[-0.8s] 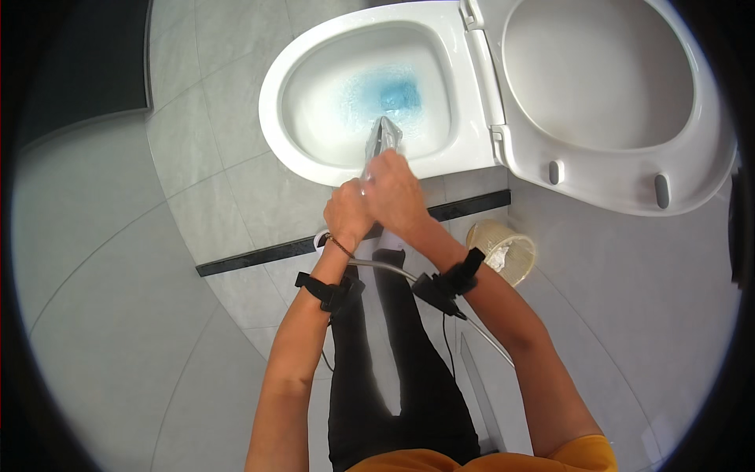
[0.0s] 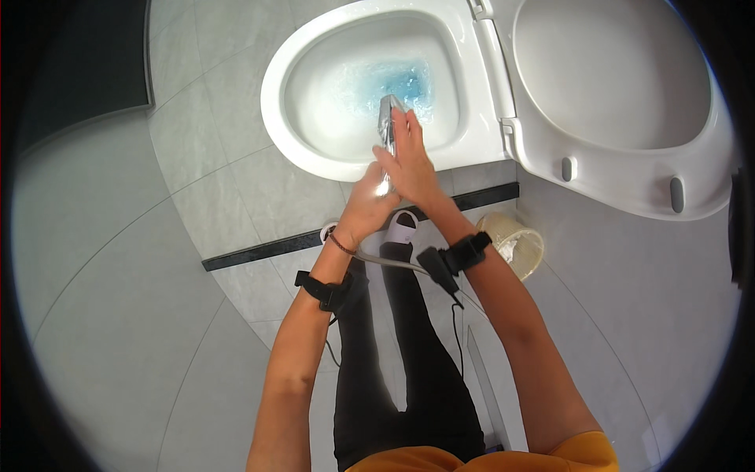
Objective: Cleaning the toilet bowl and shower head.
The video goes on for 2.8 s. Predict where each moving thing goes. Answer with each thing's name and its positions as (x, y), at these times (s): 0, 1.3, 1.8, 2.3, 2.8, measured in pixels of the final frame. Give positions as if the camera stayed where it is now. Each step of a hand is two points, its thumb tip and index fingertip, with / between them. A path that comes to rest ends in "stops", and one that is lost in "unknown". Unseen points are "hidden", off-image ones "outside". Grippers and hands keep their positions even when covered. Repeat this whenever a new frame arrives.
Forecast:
chrome handheld shower head: (387, 139) (392, 142) (406, 129) (390, 134) (394, 144)
left hand: (399, 189)/(393, 174) (395, 187)/(379, 176) (397, 177)/(384, 170) (391, 182)/(376, 172) (389, 190)/(375, 179)
right hand: (379, 146)/(399, 108) (392, 163)/(394, 162) (403, 144)/(404, 140) (391, 138)/(394, 133) (386, 158)/(389, 155)

